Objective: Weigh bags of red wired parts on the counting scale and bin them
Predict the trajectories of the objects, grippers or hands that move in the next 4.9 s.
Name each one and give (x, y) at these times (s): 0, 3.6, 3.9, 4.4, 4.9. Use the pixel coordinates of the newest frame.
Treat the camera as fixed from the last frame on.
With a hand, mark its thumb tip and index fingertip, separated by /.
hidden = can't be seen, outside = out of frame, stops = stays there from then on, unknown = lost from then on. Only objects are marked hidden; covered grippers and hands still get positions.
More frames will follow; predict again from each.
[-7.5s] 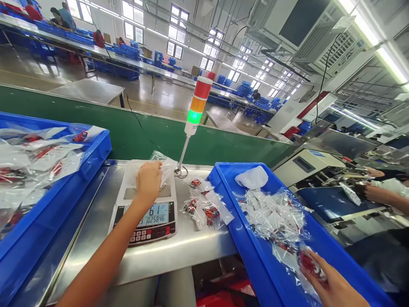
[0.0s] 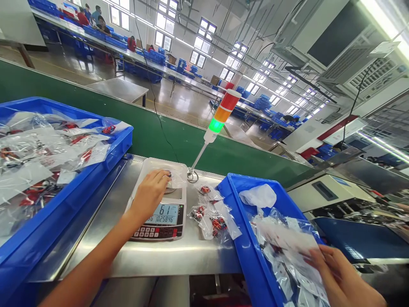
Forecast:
clear bag of red wired parts: hidden (169, 175) (111, 141) (117, 128) (117, 128)
clear bag of red wired parts: hidden (280, 232) (186, 158) (167, 179) (167, 179)
left hand: (165, 183)/(171, 182) (169, 174)/(172, 176) (93, 133)/(93, 136) unknown
right hand: (308, 250)/(308, 253) (291, 240)/(289, 220) (204, 164)/(200, 142) (243, 213)/(236, 205) (262, 224)/(262, 233)

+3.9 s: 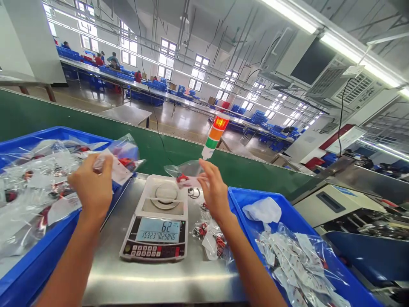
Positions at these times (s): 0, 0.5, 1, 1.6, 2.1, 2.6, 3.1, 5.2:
clear bag of red wired parts: (121, 161) (127, 150) (127, 150) hidden hidden hidden hidden hidden
clear bag of red wired parts: (186, 174) (169, 195) (169, 195) (143, 155) (123, 145) stops
clear bag of red wired parts: hidden hidden (274, 245) (203, 171) (166, 193) (166, 193) (166, 193) hidden
clear bag of red wired parts: hidden hidden hidden hidden hidden hidden outside (183, 193)
right hand: (201, 178)/(197, 160) (245, 227)/(238, 220) (269, 241)/(270, 253) (213, 169)/(211, 173) (231, 216)/(226, 212) (303, 304)/(298, 300) outside (280, 251)/(287, 245)

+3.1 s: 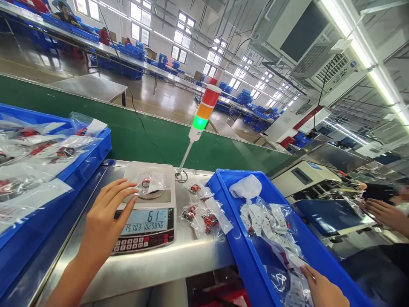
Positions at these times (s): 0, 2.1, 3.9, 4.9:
clear bag of red wired parts: (289, 269) (167, 184) hidden hidden
left hand: (134, 199)/(140, 193) (162, 200)/(164, 193) (144, 177)/(148, 176) outside
right hand: (305, 267)/(299, 272) (259, 222)/(265, 216) unknown

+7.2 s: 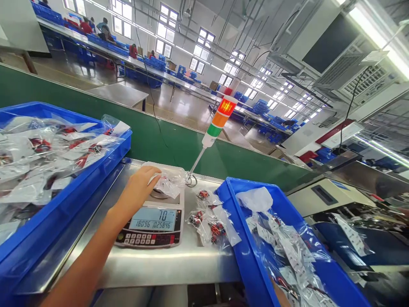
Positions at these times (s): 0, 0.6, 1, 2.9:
left hand: (160, 175)/(162, 176) (164, 176)/(166, 175) (168, 180)/(171, 180) (164, 179)/(166, 179)

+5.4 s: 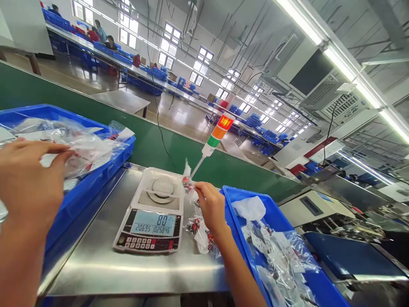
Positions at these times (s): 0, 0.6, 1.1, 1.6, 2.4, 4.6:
clear bag of red wired parts: (189, 182) (167, 188) (167, 188) (169, 182) (96, 153) hidden
clear bag of red wired parts: hidden hidden hidden (282, 251) (168, 182) hidden
right hand: (196, 186)/(190, 189) (275, 267)/(277, 267) (272, 295)/(276, 299) (288, 269)/(290, 273) (229, 210)/(227, 206) (249, 222)/(248, 216)

